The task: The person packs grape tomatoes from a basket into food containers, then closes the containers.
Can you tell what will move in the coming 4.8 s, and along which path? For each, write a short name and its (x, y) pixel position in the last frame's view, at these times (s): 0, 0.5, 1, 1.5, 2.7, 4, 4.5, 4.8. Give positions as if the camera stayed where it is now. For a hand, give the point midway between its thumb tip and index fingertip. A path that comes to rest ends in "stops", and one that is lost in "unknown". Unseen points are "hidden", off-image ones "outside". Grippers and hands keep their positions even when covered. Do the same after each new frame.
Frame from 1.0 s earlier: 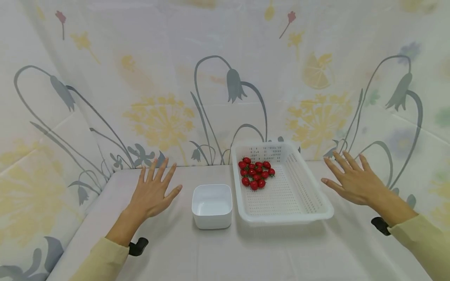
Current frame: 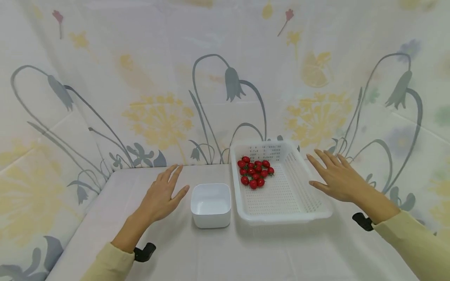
left hand: (188, 176) (191, 178) (192, 180) (196, 186) (197, 192) stops
right hand: (310, 170) (303, 168) (297, 164) (292, 159) (278, 157) (272, 169) (271, 172) (272, 168)

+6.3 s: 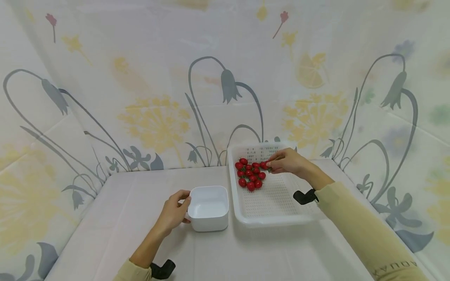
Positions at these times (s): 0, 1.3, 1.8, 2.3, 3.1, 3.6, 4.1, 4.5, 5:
red grape tomato: (268, 165) (254, 174) (245, 179) (231, 185) (208, 197) (199, 201) (198, 202) (199, 202) (199, 207)
right hand: (269, 163) (257, 173) (248, 179) (234, 184) (209, 196) (201, 199) (200, 201) (200, 201) (201, 205)

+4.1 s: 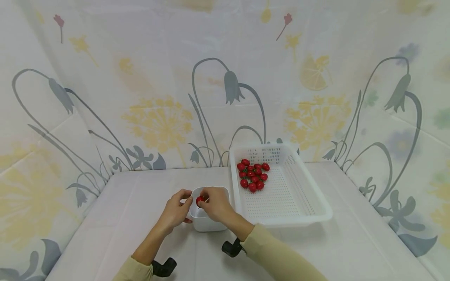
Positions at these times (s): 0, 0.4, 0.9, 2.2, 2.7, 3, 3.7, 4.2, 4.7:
red grape tomato: (200, 201) (201, 202) (200, 207) (201, 212) stops
right hand: (202, 201) (202, 201) (203, 205) (205, 193) (225, 181) (244, 172) (267, 161) (275, 162) (276, 167)

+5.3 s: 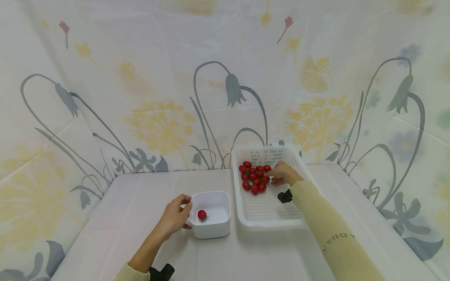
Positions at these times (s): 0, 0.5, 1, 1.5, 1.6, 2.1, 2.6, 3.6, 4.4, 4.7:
red grape tomato: (266, 180) (266, 180) (266, 178) (267, 173) (267, 172) (265, 168) (259, 168) (243, 177) (228, 189) (222, 191)
right hand: (270, 175) (268, 176) (266, 176) (267, 170) (267, 169) (266, 164) (261, 165) (245, 176) (229, 188) (224, 190)

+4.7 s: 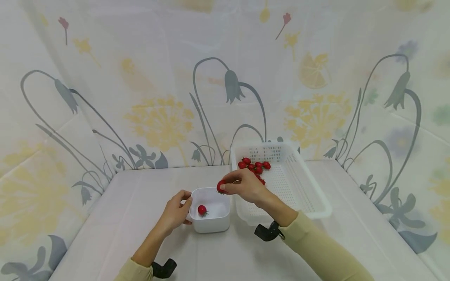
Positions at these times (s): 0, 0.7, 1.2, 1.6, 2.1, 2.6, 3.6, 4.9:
red grape tomato: (221, 187) (206, 197) (200, 206) (199, 209) (198, 214) stops
right hand: (223, 186) (207, 195) (202, 205) (201, 208) (200, 213) (201, 217) (201, 210) (230, 188)

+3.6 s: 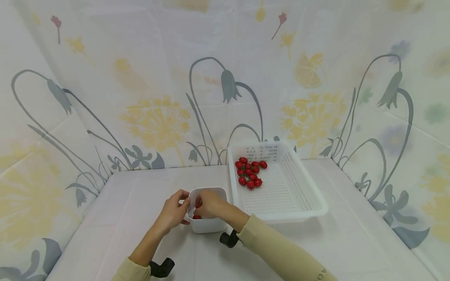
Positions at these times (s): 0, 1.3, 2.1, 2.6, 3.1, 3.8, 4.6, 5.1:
right hand: (199, 210) (228, 187) (258, 177) (263, 176) (261, 177) (258, 182) (256, 176) (256, 171)

